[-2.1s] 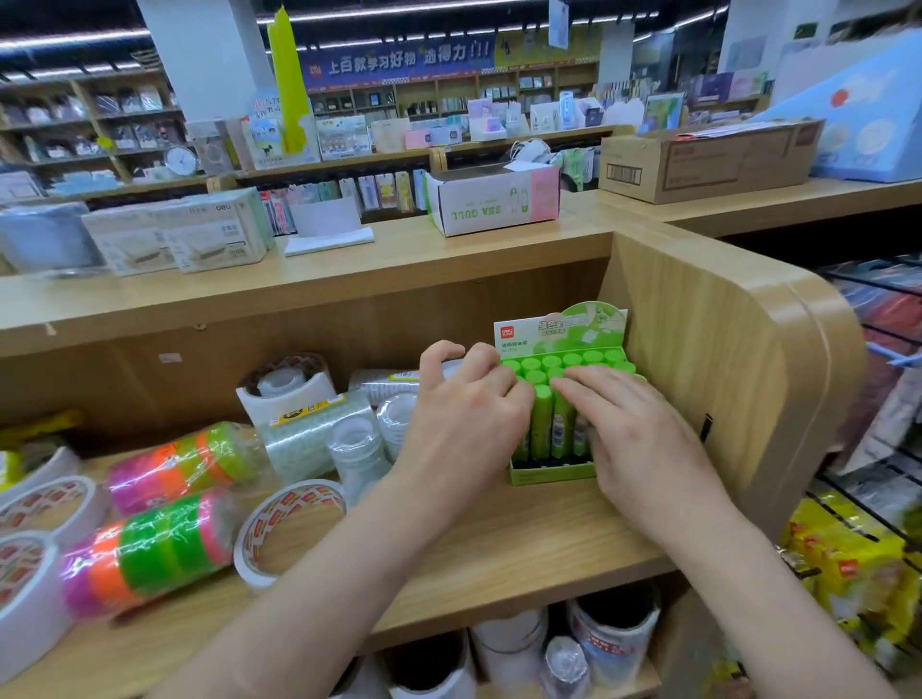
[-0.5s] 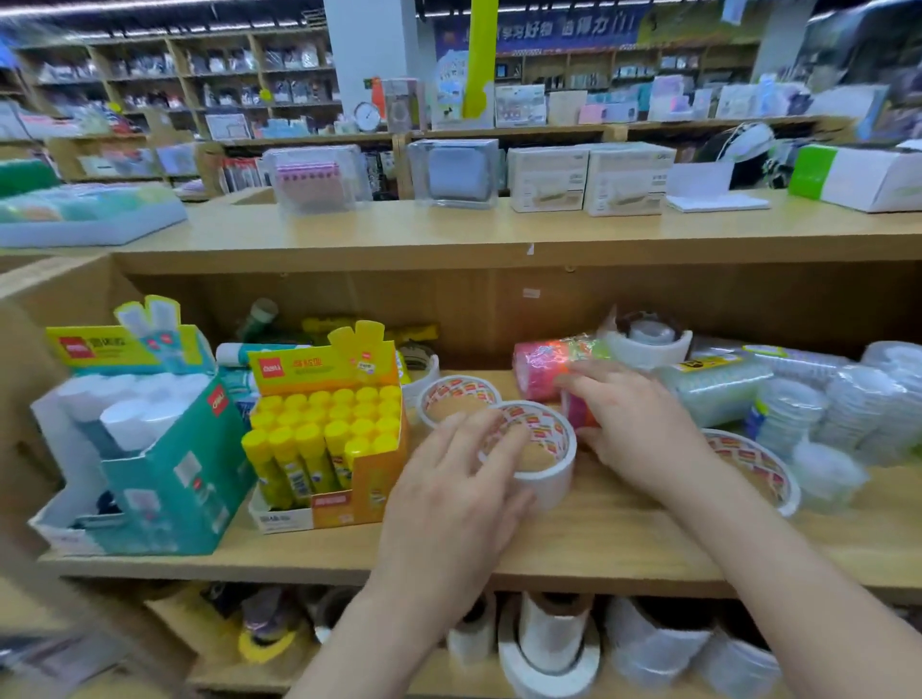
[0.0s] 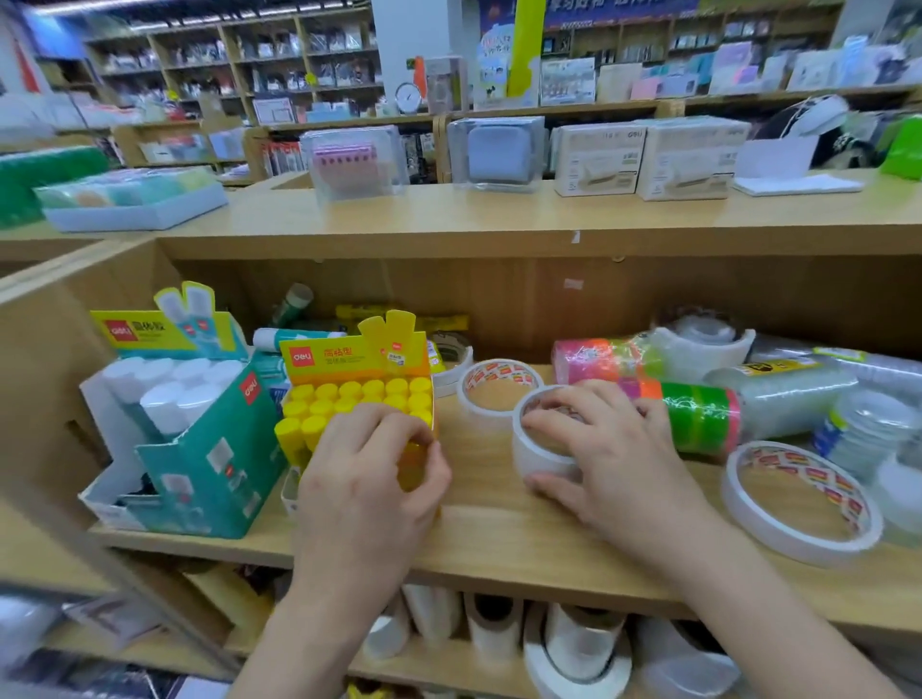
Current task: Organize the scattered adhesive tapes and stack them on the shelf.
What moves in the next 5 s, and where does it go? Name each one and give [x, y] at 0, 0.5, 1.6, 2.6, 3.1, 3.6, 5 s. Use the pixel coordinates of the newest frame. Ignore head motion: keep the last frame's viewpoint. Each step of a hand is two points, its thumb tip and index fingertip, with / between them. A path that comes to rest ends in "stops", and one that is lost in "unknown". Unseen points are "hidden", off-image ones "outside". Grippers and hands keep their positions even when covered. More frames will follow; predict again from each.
yellow glue stick display box: [360, 411] [381, 414] [567, 449] stops
wide white tape roll: [555, 437] [557, 408] hidden hidden hidden hidden [319, 396]
teal glue stick with white cap: hidden hidden [345, 366] [360, 376] [340, 340] [286, 347] [63, 449]
yellow glue stick: hidden hidden hidden [402, 289] [419, 282] [378, 274] [99, 364]
yellow glue stick: hidden hidden hidden hidden [352, 380] [164, 446] hidden
left hand: [434, 444]/[422, 441] [451, 503]/[447, 407] [369, 401]/[388, 366] [355, 378]/[369, 359] [356, 342]/[344, 325] [223, 394]/[173, 309] [74, 458]/[58, 376]
right hand: [529, 489]/[528, 437] [543, 405]/[528, 382] [404, 325]/[389, 296] [398, 316]/[396, 325] [407, 307]/[372, 300] [340, 319]/[353, 309] [80, 402]/[84, 402]

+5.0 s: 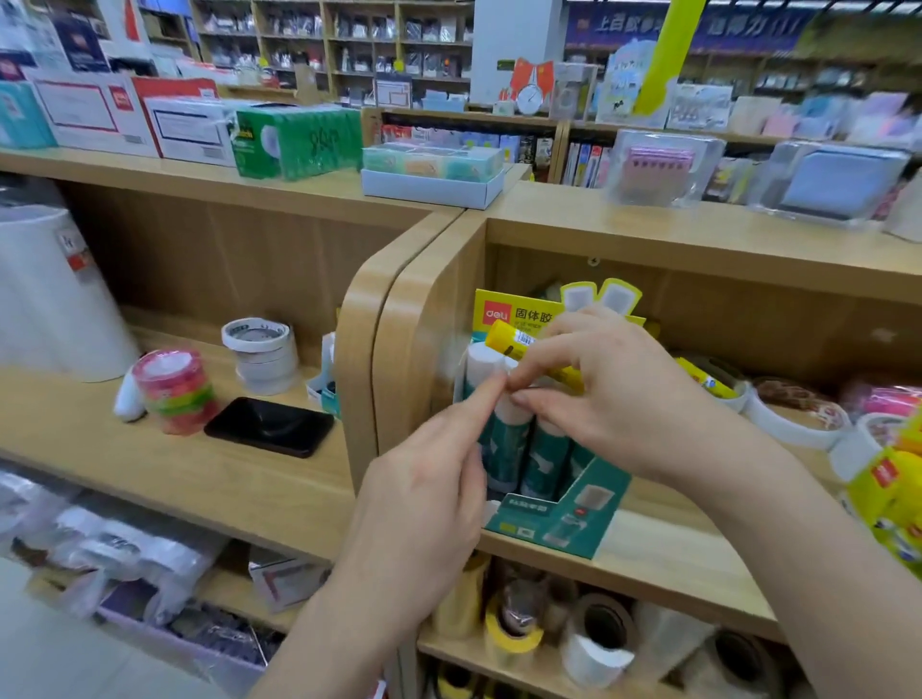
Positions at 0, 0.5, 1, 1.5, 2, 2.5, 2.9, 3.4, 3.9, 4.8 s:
yellow glue stick display box: [893, 497] [893, 497] [893, 497] [893, 497] [893, 497] [893, 497] [893, 497] [893, 497] [893, 497] outside
yellow glue stick: [530, 353] [559, 327] [828, 366] outside outside outside outside outside outside outside
yellow glue stick: hidden hidden [650, 380] outside outside outside outside outside outside outside
left hand: [479, 446]/[509, 361] [500, 423]/[521, 360] [709, 371]/[701, 354] outside outside outside outside outside outside outside
right hand: [505, 390]/[504, 390] [558, 360]/[512, 366] [745, 397]/[746, 357] outside outside outside outside outside outside outside

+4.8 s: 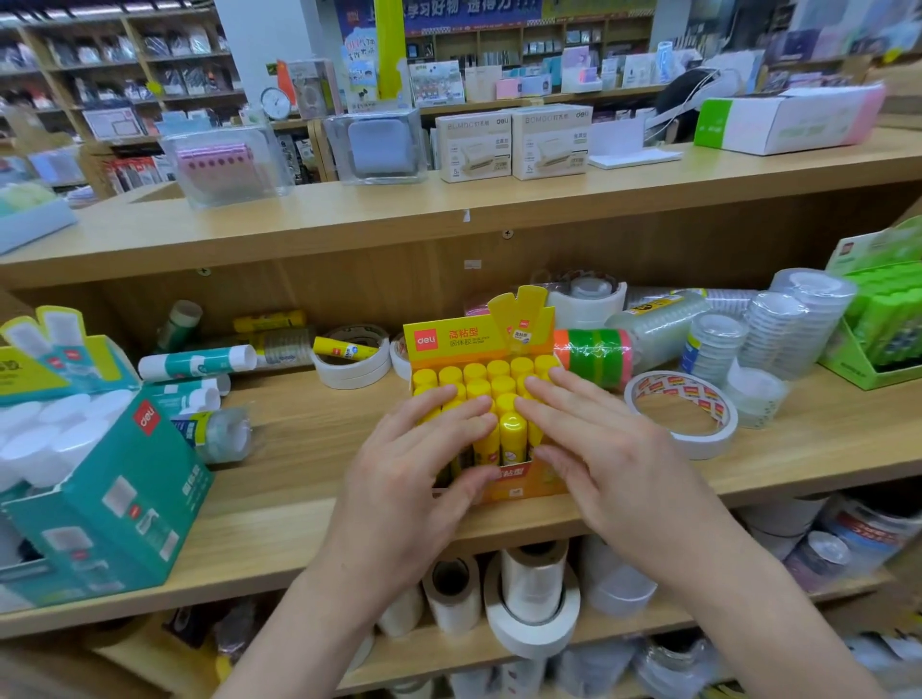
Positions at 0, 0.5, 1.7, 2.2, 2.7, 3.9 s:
yellow glue stick display box: [487, 404] [508, 400] [531, 402] stops
white tape roll with green-printed core: [351, 357] [351, 357] [343, 358] [322, 394] stops
yellow glue stick: [344, 349] [344, 349] hidden [280, 376] [227, 450] outside
teal glue stick with white cap: [197, 363] [197, 363] [197, 363] [197, 363] [205, 360] [54, 531]
left hand: [495, 467]/[490, 414] [502, 475]/[502, 417] [333, 384]/[335, 361] [267, 415]/[265, 377] [251, 465]/[226, 396] outside
right hand: [540, 452]/[519, 401] [545, 438]/[533, 404] [315, 356]/[293, 296] [298, 319]/[280, 303] [232, 358]/[217, 338] [203, 494]/[187, 476]

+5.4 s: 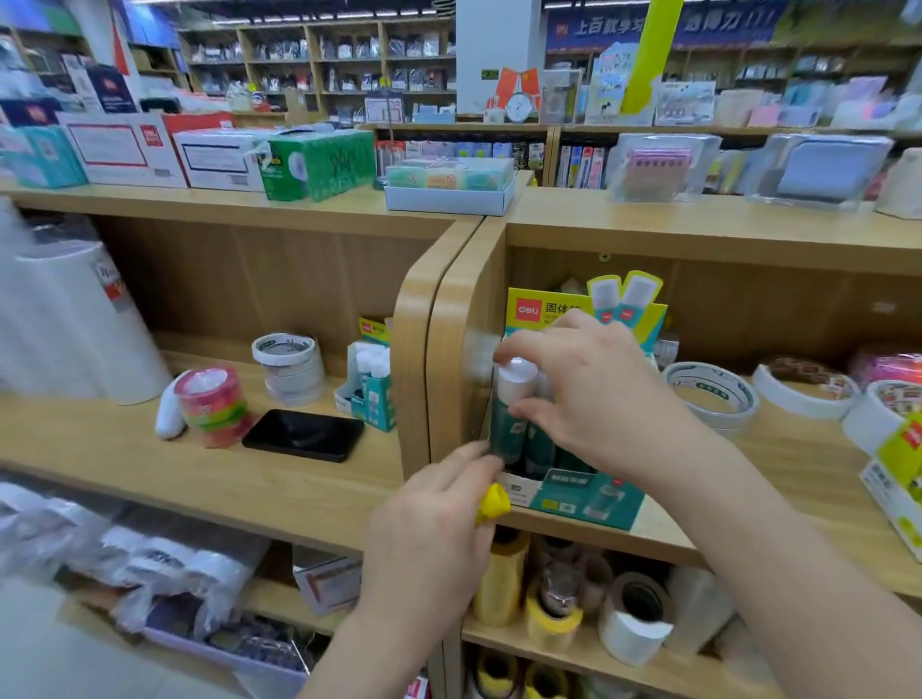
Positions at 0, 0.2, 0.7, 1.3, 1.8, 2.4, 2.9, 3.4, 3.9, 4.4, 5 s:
yellow glue stick: [491, 503] [496, 506] [501, 497] [500, 488] [675, 529] [755, 435] [711, 453] [726, 447] [742, 440] [759, 433] [806, 467]
teal glue stick with white cap: hidden hidden hidden hidden hidden hidden hidden [651, 373] [651, 338] outside outside
teal glue stick with white cap: hidden hidden hidden hidden hidden hidden hidden [644, 392] [642, 359] [875, 449] [918, 551]
teal glue stick with white cap: hidden hidden hidden hidden hidden hidden hidden hidden hidden [918, 383] outside
left hand: [488, 518]/[505, 460] [487, 522]/[502, 468] [489, 519]/[501, 481] [484, 513]/[501, 482] [728, 509]/[696, 482] [772, 439]/[788, 413] [743, 451]/[713, 416] [689, 461]/[687, 397] [701, 440]/[676, 378] [788, 418]/[765, 379] [841, 466]/[852, 450]
right hand: [499, 395]/[489, 350] [505, 380]/[500, 363] [530, 409]/[528, 374] [549, 410]/[528, 339] [706, 398]/[695, 349] [601, 355]/[577, 334] [581, 380]/[597, 362] [645, 416]/[638, 381] [668, 380]/[673, 346] [856, 467]/[841, 396] [916, 563]/[881, 498]

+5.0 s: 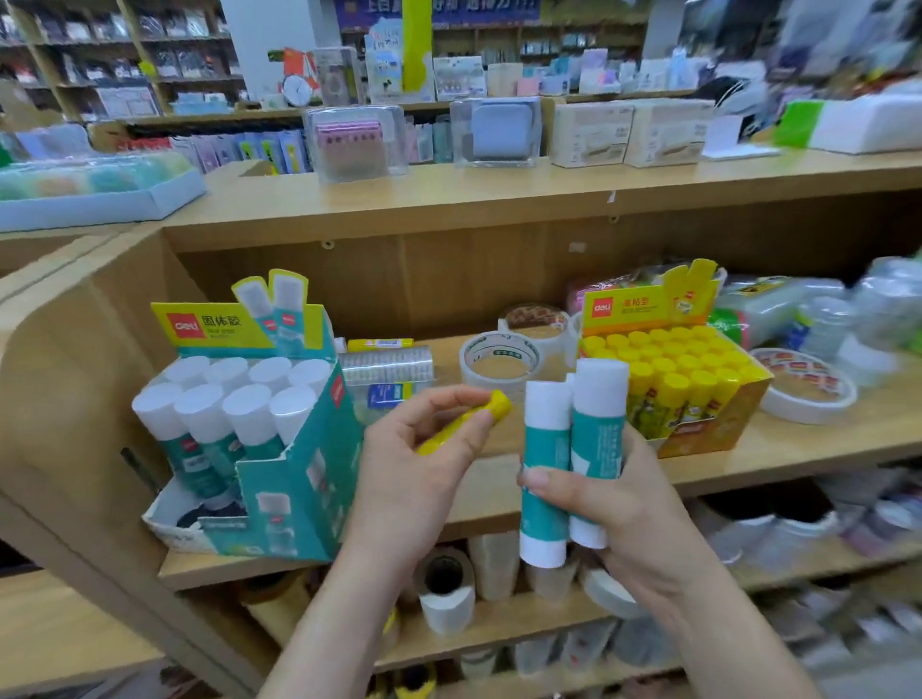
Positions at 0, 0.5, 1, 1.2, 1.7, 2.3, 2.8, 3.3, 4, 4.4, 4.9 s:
yellow glue stick: [464, 424] [603, 410] [641, 395] [642, 396] [645, 399] hidden hidden hidden hidden hidden hidden
teal glue stick with white cap: [598, 447] [684, 528] [711, 494] [728, 481] [744, 450] [792, 441] [710, 410] [462, 430] [268, 341] [284, 384] [344, 433]
teal glue stick with white cap: [546, 473] [703, 486] [724, 450] [745, 440] [774, 414] [738, 464] [665, 439] [388, 491] [187, 545] [332, 589] [368, 580]
teal glue stick with white cap: [573, 396] [651, 472] [676, 445] [689, 434] [721, 416] [761, 393] [628, 466] [217, 620] [118, 612] [265, 628] [309, 614]
left hand: [491, 413]/[495, 396] [616, 416]/[631, 395] [647, 406]/[639, 362] [654, 397]/[636, 357] [647, 400]/[647, 361] [705, 401]/[675, 348] [616, 429]/[615, 367] [334, 584]/[291, 564] [204, 615]/[194, 553] [304, 647]/[303, 561] [334, 630]/[337, 558]
right hand: [530, 490]/[532, 429] [667, 543]/[688, 435] [704, 509]/[709, 420] [712, 503]/[731, 422] [706, 485]/[735, 410] [736, 473]/[699, 407] [646, 434]/[601, 402] [374, 462]/[381, 400] [237, 302]/[251, 309] [277, 370]/[232, 306] [341, 392]/[308, 362]

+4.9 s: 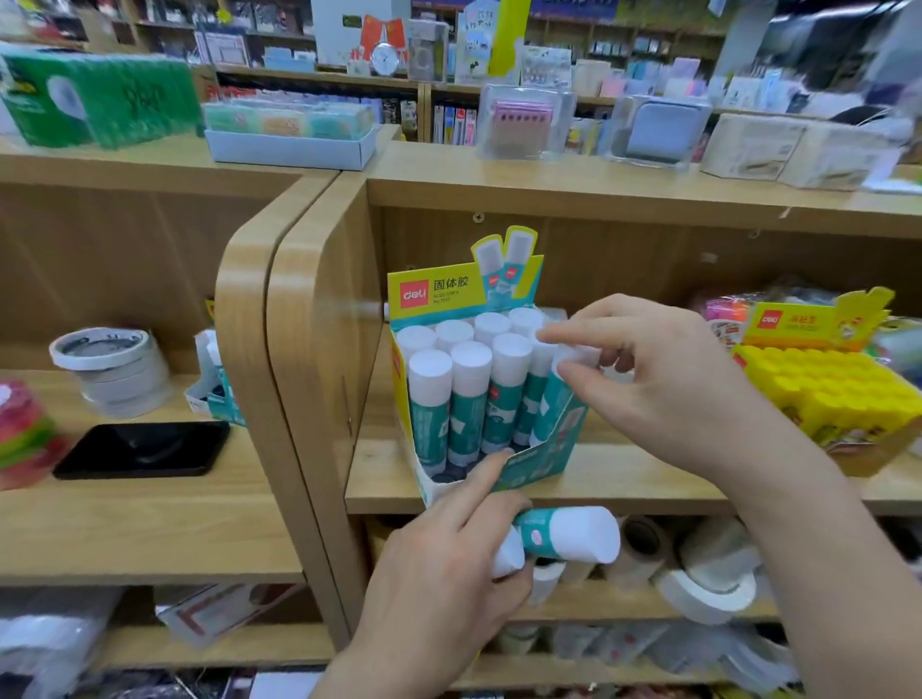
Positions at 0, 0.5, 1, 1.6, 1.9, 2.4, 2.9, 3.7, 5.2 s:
teal glue stick with white cap: [565, 533] [546, 503] [530, 468] [561, 438] [604, 347] [538, 414] [534, 402] [542, 400] [542, 400]
teal glue stick with white cap: [504, 553] [489, 530] [481, 512] [494, 495] [457, 484] [453, 474] [483, 422] [485, 454] [479, 412]
left hand: [531, 572]/[529, 509] [527, 540]/[520, 483] [545, 531]/[529, 458] [563, 506]/[548, 437] [509, 484]/[486, 457] [492, 469]/[472, 455] [541, 406]/[534, 363] [554, 342]/[527, 374] [485, 411]/[476, 340]
right hand: [562, 358]/[532, 326] [560, 359]/[564, 368] [587, 371]/[555, 350] [557, 441]/[561, 371] [619, 330]/[633, 266] [535, 405]/[526, 354] [540, 401]/[524, 370] [590, 398]/[590, 329] [559, 408]/[539, 354]

